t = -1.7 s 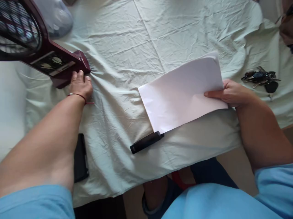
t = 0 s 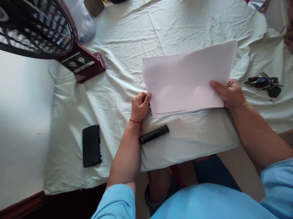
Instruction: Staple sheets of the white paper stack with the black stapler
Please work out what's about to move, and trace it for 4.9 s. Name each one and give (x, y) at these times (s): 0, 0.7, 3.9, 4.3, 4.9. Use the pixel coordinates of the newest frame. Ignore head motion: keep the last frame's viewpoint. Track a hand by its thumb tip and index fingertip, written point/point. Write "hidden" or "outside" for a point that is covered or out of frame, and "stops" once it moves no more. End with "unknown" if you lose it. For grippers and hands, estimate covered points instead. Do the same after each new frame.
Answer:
white paper stack: (189, 80) (187, 78) (197, 79) (193, 73) (192, 86)
left hand: (153, 93)/(148, 101) (159, 102)/(149, 101) unknown
right hand: (206, 82)/(209, 83) (206, 79)/(208, 78) (209, 88)/(221, 78) (209, 88)/(219, 79) (207, 92)/(212, 84)

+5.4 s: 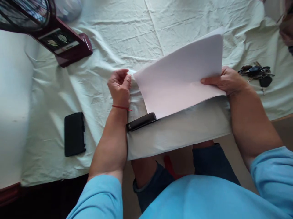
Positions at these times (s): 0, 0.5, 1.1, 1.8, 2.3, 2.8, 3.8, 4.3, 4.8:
white paper stack: (183, 78) (180, 79) (178, 78) (176, 82) (180, 74) (176, 75) (179, 64) (180, 62) (181, 60)
black stapler: (142, 122) (142, 122) (151, 117) (144, 118) (139, 124) stops
left hand: (129, 71)/(125, 70) (144, 82)/(145, 84) (146, 104)/(145, 95) (133, 100)/(136, 103) (136, 97)/(131, 94) (142, 99)/(140, 104) (145, 104)/(140, 111) (139, 96)/(136, 105) (141, 100)/(136, 107)
right hand: (199, 83)/(201, 78) (197, 83)/(201, 79) (196, 83)/(200, 80) (192, 85)/(196, 82) (195, 81)/(200, 76) (194, 83)/(197, 77) (197, 78)/(202, 67) stops

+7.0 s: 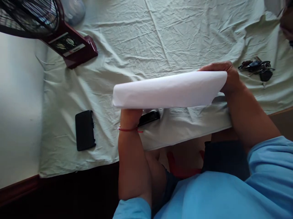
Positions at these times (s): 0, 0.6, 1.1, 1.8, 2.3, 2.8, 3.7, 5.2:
white paper stack: (172, 91) (180, 75) (184, 71) (185, 71) (188, 61) (180, 59) (180, 60) (180, 55)
black stapler: (148, 117) (148, 117) (148, 117) (147, 117) (146, 118) (144, 124) stops
left hand: (150, 94)/(146, 97) (148, 102)/(145, 108) (156, 116)/(150, 109) (154, 119)/(151, 117) (158, 116)/(152, 117) (147, 95)/(142, 96) (151, 100)/(144, 102) (144, 92)/(143, 101)
right hand: (203, 70)/(200, 71) (197, 82)/(200, 72) (200, 80)/(204, 69) (201, 79)/(206, 69) (202, 76)/(208, 65) (201, 74)/(210, 65) (202, 66)/(209, 60) (206, 64)/(213, 58)

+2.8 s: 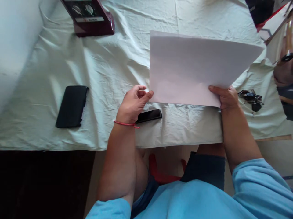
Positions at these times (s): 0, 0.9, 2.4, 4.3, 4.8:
white paper stack: (195, 69) (195, 70) (196, 65) (205, 79) (204, 85)
left hand: (154, 91)/(148, 90) (157, 97)/(149, 97) (151, 87)/(149, 96) (165, 91)/(154, 91) (162, 99)/(160, 89)
right hand: (207, 88)/(215, 84) (210, 82)/(215, 79) (214, 81)/(219, 78) (210, 91)/(223, 78) (209, 91)/(218, 88)

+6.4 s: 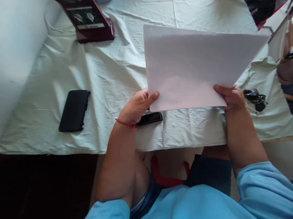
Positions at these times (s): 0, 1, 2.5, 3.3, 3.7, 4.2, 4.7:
white paper stack: (195, 69) (192, 83) (196, 77) (192, 77) (191, 79) (191, 77) (192, 76)
left hand: (163, 91)/(162, 96) (160, 117)/(152, 113) (155, 98)/(148, 101) (162, 102)/(150, 107) (161, 100)/(151, 104) (160, 98)/(149, 106) (158, 102)/(150, 105)
right hand: (211, 88)/(216, 82) (207, 93)/(211, 89) (210, 89)/(214, 85) (207, 90)/(211, 86) stops

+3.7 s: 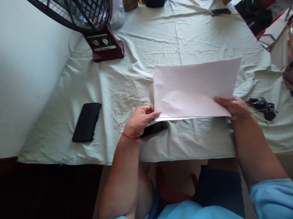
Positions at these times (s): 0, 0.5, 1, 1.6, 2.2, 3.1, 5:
white paper stack: (195, 90) (194, 88) (195, 87) (196, 87) (194, 84) (197, 79) (214, 96)
left hand: (167, 111)/(157, 115) (165, 110)/(154, 117) (163, 114)/(156, 116) (158, 104)/(151, 106) (161, 103)/(155, 107) (160, 98)/(153, 110) (165, 109)/(166, 107)
right hand: (210, 100)/(213, 96) (210, 99)/(214, 95) (210, 99)/(214, 95) (210, 98)/(214, 94) (210, 98)/(215, 93) (212, 97)/(219, 93) unknown

